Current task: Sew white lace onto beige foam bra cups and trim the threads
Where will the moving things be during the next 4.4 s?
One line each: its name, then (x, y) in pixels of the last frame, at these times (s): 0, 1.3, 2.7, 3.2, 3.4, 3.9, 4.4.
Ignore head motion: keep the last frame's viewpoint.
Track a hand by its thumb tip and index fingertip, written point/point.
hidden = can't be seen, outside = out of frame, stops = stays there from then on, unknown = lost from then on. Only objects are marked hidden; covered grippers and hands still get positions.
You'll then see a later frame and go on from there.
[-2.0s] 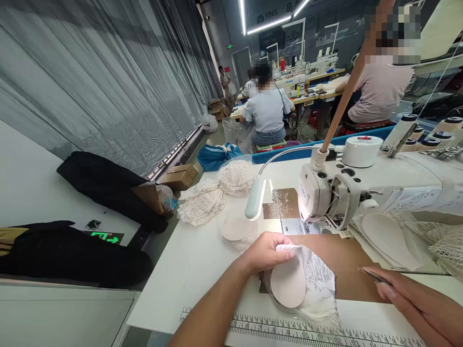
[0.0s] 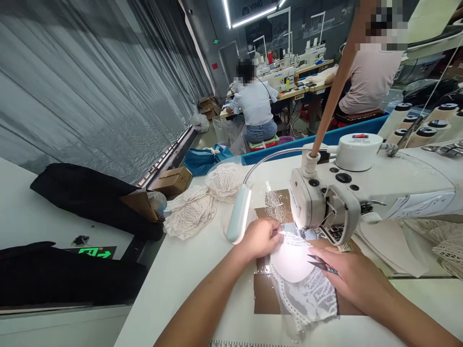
black thread snips: (323, 265) (318, 267) (310, 311) (313, 275) (314, 263) (306, 263) (310, 266)
lace-covered bra cup with oval pad: (300, 275) (291, 260) (288, 306) (322, 318) (338, 324) stops
lace-covered bra cup with oval pad: (230, 227) (230, 227) (232, 256) (255, 274) (259, 283) (265, 289) (269, 293)
left hand: (281, 237)/(281, 236) (291, 255)/(302, 236) (257, 233)/(259, 220) (265, 247)/(262, 248) (272, 250)/(271, 252) (272, 250)/(275, 253) (270, 270)/(274, 252)
right hand: (321, 267)/(304, 253) (325, 267)/(305, 253) (313, 299)/(290, 290) unknown

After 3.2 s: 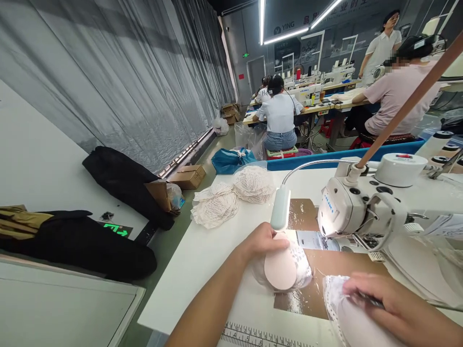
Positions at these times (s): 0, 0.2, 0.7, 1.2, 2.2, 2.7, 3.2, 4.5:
black thread snips: (337, 280) (339, 269) (331, 267) (335, 271) (333, 265) (327, 262) (327, 267) (330, 272)
lace-covered bra cup with oval pad: (351, 315) (368, 322) stops
lace-covered bra cup with oval pad: (284, 266) (289, 273) (295, 284) (298, 289) (306, 295) (303, 293) (305, 296) (308, 307)
left hand: (289, 246)/(285, 247) (298, 249)/(294, 252) (297, 250)/(298, 254) (295, 266)/(298, 253) (312, 274)/(308, 261) (316, 267)/(316, 267) (319, 272)/(318, 273) (314, 274)/(307, 279)

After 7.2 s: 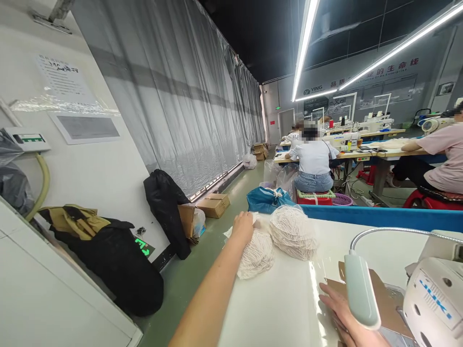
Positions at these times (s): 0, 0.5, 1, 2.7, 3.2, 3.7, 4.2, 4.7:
white lace piece with beige pad: hidden hidden hidden outside outside stops
left hand: (255, 223)/(253, 217) (275, 254)/(264, 233) (265, 233)/(261, 227) outside (287, 341)/(276, 301) outside unknown
right hand: (337, 326)/(319, 299) (342, 325)/(318, 301) outside outside unknown

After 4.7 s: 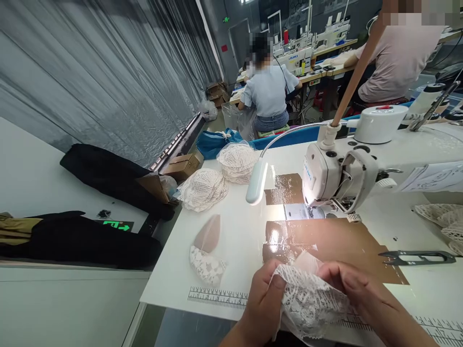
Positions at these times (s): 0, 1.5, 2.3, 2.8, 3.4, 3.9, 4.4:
white lace piece with beige pad: (310, 301) (304, 310) (301, 310) (306, 306) (283, 233) (298, 241) (295, 224)
beige foam bra cup: (313, 287) (303, 305) (301, 306) (306, 305) (284, 235) (299, 242) (295, 225)
left hand: (284, 269)/(285, 289) (317, 331)/(308, 307) (310, 297)/(296, 295) (320, 294)/(308, 292) (291, 223)/(294, 229) (311, 236)/(315, 237) (307, 223)/(312, 221)
right hand: (330, 276)/(319, 289) (309, 302)/(324, 322) (303, 283)/(314, 299) (311, 281)/(331, 299) (343, 238)/(337, 244) (334, 241)/(315, 239) (339, 232)/(310, 217)

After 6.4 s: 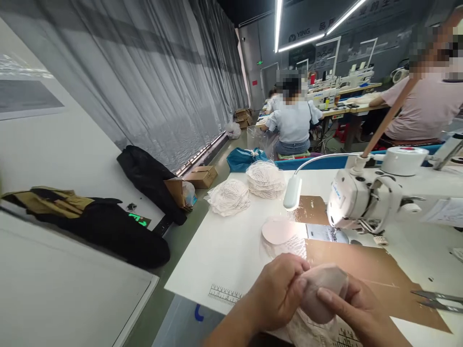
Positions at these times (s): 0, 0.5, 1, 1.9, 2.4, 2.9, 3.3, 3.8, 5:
white lace piece with beige pad: (282, 238) (239, 239) stops
white lace piece with beige pad: (318, 299) (312, 293) (307, 289) (327, 302) (325, 305) (330, 304) (330, 308) (325, 309) (326, 321)
beige foam bra cup: (282, 241) (239, 241) stops
beige foam bra cup: hidden hidden (371, 304) (342, 299) (331, 302) (333, 300) (331, 302) (328, 306) (326, 315)
left hand: (300, 279)/(305, 276) (264, 260)/(259, 242) (290, 277)/(290, 290) (322, 306)/(326, 294) (317, 304)/(320, 298) (312, 294)/(317, 286) (317, 308)/(328, 295) (310, 278)/(312, 275) (343, 338)/(327, 329)

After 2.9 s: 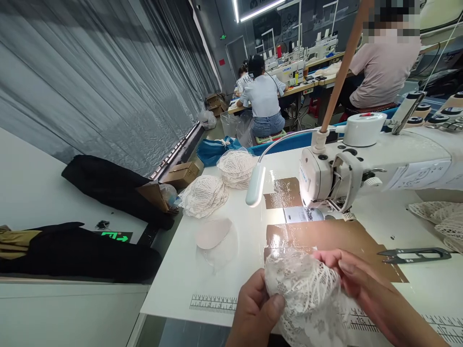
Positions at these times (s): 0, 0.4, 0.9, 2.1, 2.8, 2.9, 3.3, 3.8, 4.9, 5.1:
white lace piece with beige pad: (305, 295) (305, 301) (301, 303) (302, 313) (307, 309) (309, 309) (310, 298) (273, 225) (292, 223) (293, 223)
beige foam bra cup: (307, 293) (305, 297) (302, 301) (302, 309) (307, 307) (309, 307) (310, 297) (273, 227) (292, 224) (292, 224)
left hand: (283, 299)/(291, 281) (288, 315)/(301, 290) (283, 276)/(287, 268) (318, 332)/(304, 323) (311, 291)/(304, 296) (314, 293)/(303, 295) (312, 278)/(302, 284) (278, 220)/(279, 232) (304, 228)/(310, 225) (304, 227)/(311, 219)
right hand: (335, 260)/(324, 271) (318, 275)/(314, 284) (316, 292)/(327, 312) (305, 295)/(311, 312) (306, 274)/(312, 285) (307, 275)/(316, 289) (312, 266)/(321, 281) (336, 239)/(331, 248) (336, 236)/(309, 224) (337, 237)/(309, 223)

